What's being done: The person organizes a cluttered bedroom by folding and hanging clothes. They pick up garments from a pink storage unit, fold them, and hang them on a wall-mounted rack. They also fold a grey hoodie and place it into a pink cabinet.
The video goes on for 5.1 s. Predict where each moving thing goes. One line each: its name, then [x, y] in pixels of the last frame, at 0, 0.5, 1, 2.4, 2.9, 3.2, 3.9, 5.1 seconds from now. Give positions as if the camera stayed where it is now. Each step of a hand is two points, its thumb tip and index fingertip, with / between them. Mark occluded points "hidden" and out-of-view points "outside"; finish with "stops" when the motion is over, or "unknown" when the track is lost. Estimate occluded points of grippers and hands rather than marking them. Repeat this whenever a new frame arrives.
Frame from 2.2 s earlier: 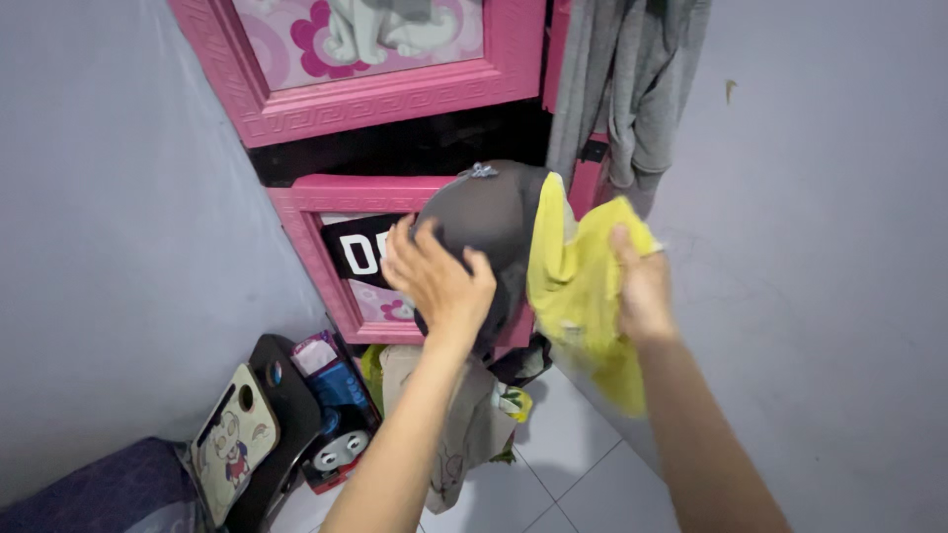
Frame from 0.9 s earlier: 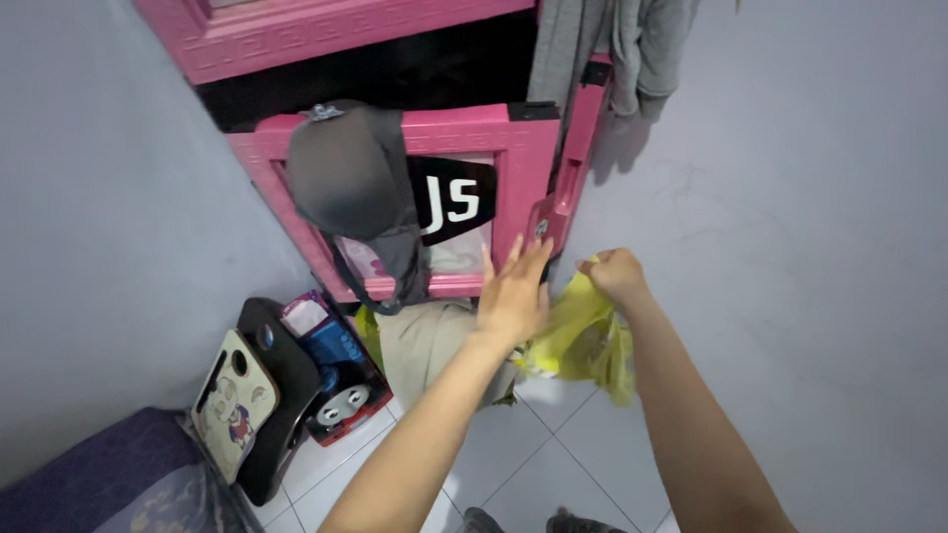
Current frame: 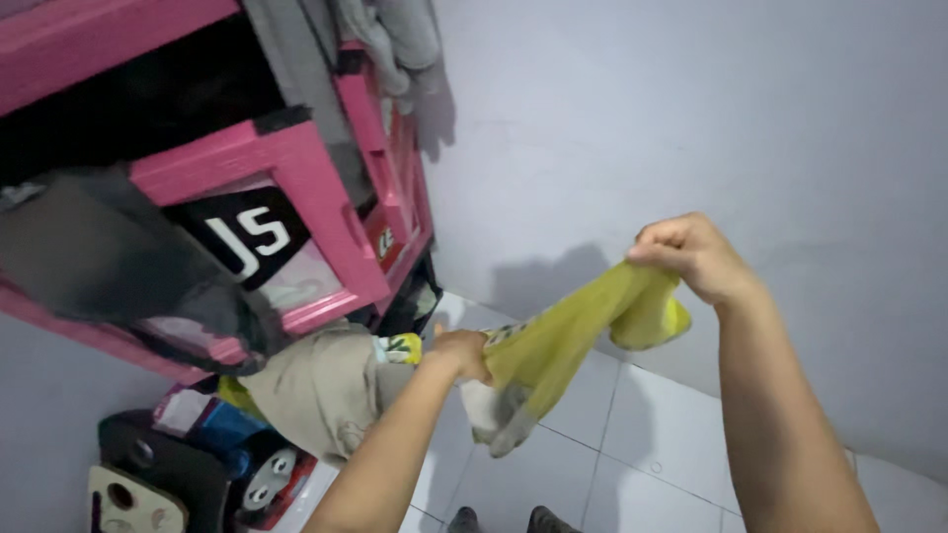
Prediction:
yellow shirt: [566, 341] [741, 366] outside hidden hidden hidden hidden hidden
left hand: [488, 388]/[484, 351] [792, 320]/[769, 318] outside unknown
right hand: [636, 254]/[642, 267] [846, 319]/[847, 335] outside unknown

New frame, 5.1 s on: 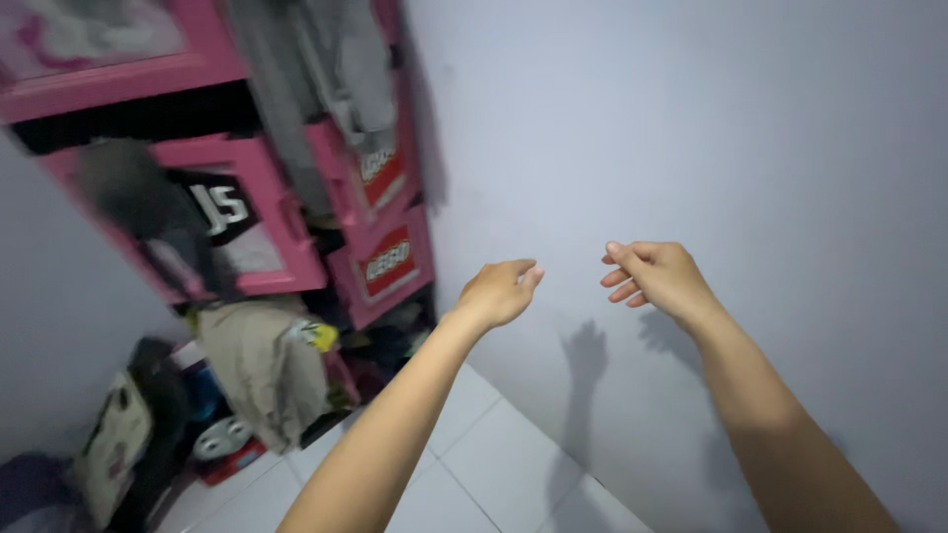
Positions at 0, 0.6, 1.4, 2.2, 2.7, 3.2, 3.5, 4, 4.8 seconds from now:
grey hoodie: [314, 81] [314, 81] [314, 81] [289, 15] [318, 198] [368, 280] [367, 313] [296, 350] [261, 482]
left hand: [537, 271]/[533, 265] [366, 220]/[367, 231] outside outside [231, 27]/[262, 49] [369, 199]/[373, 188] [292, 241]/[298, 250] [198, 343]/[84, 384] [140, 408]/[152, 386]
right hand: [614, 246]/[608, 263] [452, 179]/[449, 204] outside outside [340, 133]/[309, 94] [399, 163]/[374, 175] [371, 165]/[353, 173] [266, 155]/[250, 168] [305, 478]/[268, 462]

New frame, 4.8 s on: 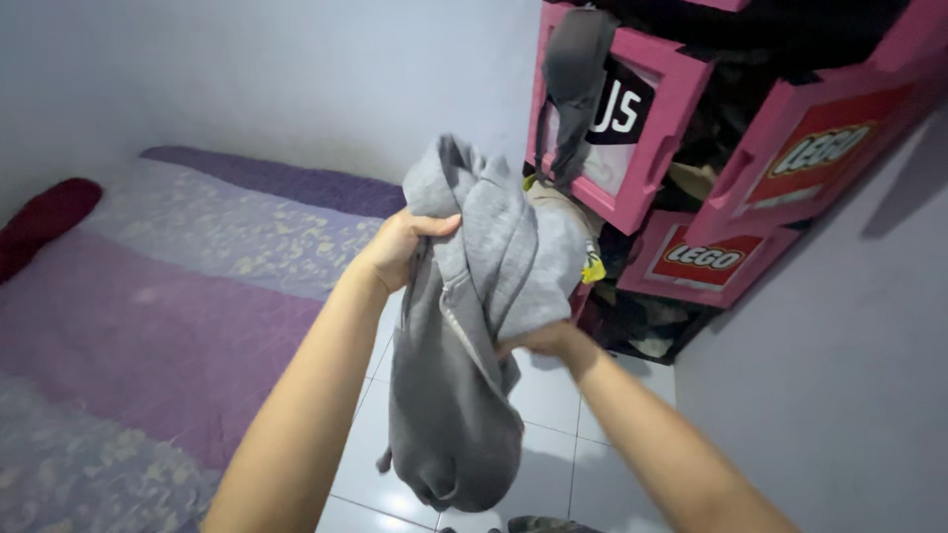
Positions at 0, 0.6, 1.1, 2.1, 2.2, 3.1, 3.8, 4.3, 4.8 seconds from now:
grey hoodie: [471, 318] [481, 298] [479, 311] [470, 340] [465, 334] [476, 289] [477, 335] [448, 337] [464, 338]
left hand: [457, 218]/[472, 209] [425, 289]/[413, 269] [418, 281]/[413, 245] [430, 294]/[424, 301] [440, 282]/[446, 289] [457, 240]/[465, 239] [460, 250]/[465, 230] [379, 280]/[392, 278] [427, 234]/[453, 224]
right hand: [493, 351]/[484, 315] [515, 256]/[505, 232] [535, 268]/[533, 259] [496, 251]/[506, 248] [482, 245]/[496, 245] [491, 240]/[475, 225] [502, 333]/[517, 307] [530, 337]/[528, 313] [465, 265]/[449, 256]

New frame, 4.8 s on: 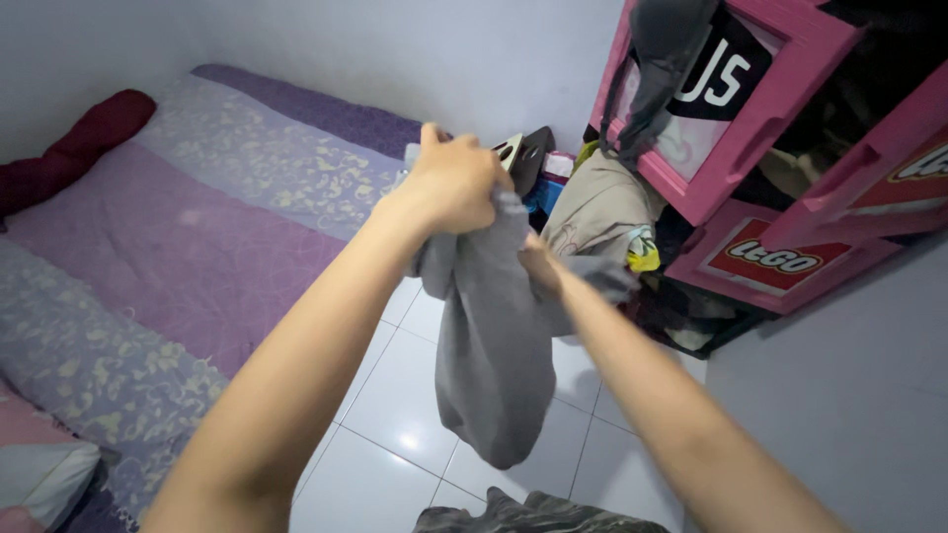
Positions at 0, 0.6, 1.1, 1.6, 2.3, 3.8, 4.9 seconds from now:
grey hoodie: [496, 318] [465, 330] [529, 322] [560, 330] [529, 332] [932, 239] outside
left hand: [472, 208]/[502, 200] [389, 136]/[403, 103] [416, 272]/[420, 270] [507, 238]/[525, 240] [484, 337]/[507, 316] outside outside
right hand: [507, 239]/[491, 226] [511, 310]/[488, 279] [630, 320]/[592, 287] [597, 296]/[566, 245] [582, 192]/[593, 193] outside outside

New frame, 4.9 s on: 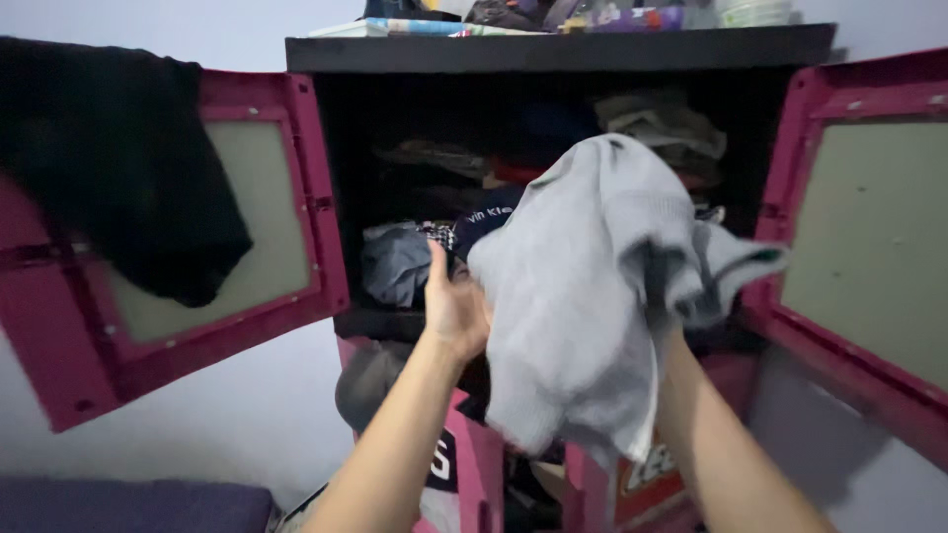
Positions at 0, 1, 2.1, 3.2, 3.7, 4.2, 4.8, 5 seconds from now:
grey hoodie: [592, 289] [430, 172] [426, 191] [433, 196] stops
pink cabinet door with cat and flower picture: [170, 237] [170, 237] [170, 237] [170, 237] [170, 237] [170, 237] [216, 204] [209, 211]
pink cabinet door with white cat picture: [867, 230] [867, 230] [867, 230] [922, 242] [719, 220] [630, 310] stops
left hand: [432, 244]/[511, 244] [419, 201]/[407, 149] [422, 248]/[416, 202] [827, 399]/[790, 332] [590, 378]/[550, 305] [328, 329]/[299, 324] [206, 346]/[210, 334] [106, 369]/[133, 348]
right hand: [647, 239]/[614, 234] [457, 233]/[462, 161] [455, 240]/[452, 182] outside [650, 367]/[662, 339] [350, 337]/[360, 300] [301, 359]/[304, 321] [310, 373]/[311, 331]

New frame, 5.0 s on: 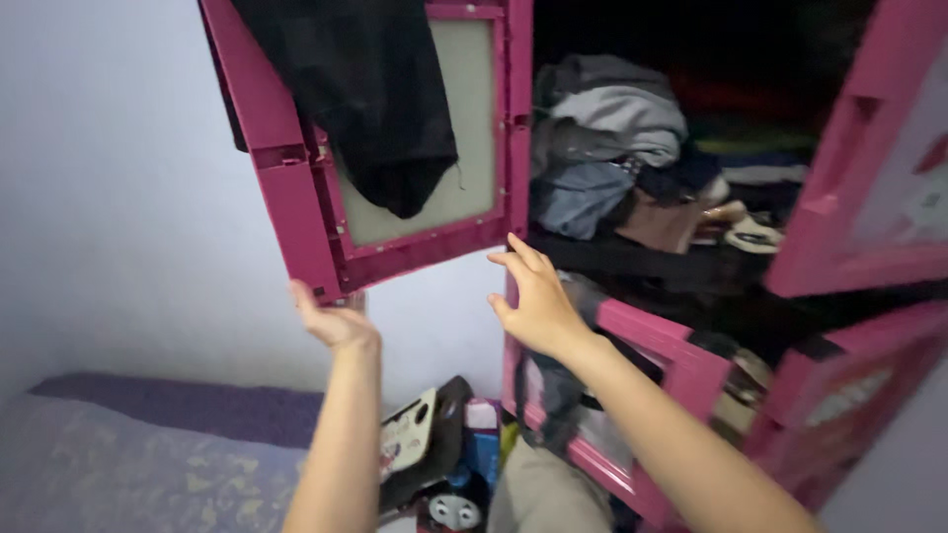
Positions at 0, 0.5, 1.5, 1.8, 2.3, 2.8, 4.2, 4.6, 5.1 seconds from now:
pink cabinet door with cat and flower picture: [393, 126] [558, 156] [626, 199] [626, 199] [626, 199] hidden hidden hidden hidden
pink cabinet door with black lettered sticker: [622, 400] [622, 400] [597, 348] stops
pink cabinet door with LEGO sticker: [844, 407] [844, 407] [858, 382] [870, 366] [825, 376] stops
bright yellow leaf-patterned cloth: hidden outside outside outside outside outside outside [661, 526] [708, 510]
beige garment: [545, 492] [545, 492] [545, 492] [545, 492] [545, 492] [545, 492] [537, 474] [542, 481] [551, 484]
left hand: [289, 288]/[300, 269] [501, 319]/[515, 311] [684, 305]/[691, 258] [681, 355]/[679, 293] [660, 384]/[678, 320] [560, 498]/[554, 466] [562, 527]/[570, 462] outside/[601, 486] [598, 532]/[604, 482]
right hand: [494, 302]/[493, 259] [663, 316]/[679, 253] [699, 351]/[696, 296] [732, 367]/[795, 343] [689, 371]/[746, 350] [686, 452]/[712, 432] [693, 532]/outside outside [813, 490]/[800, 489]

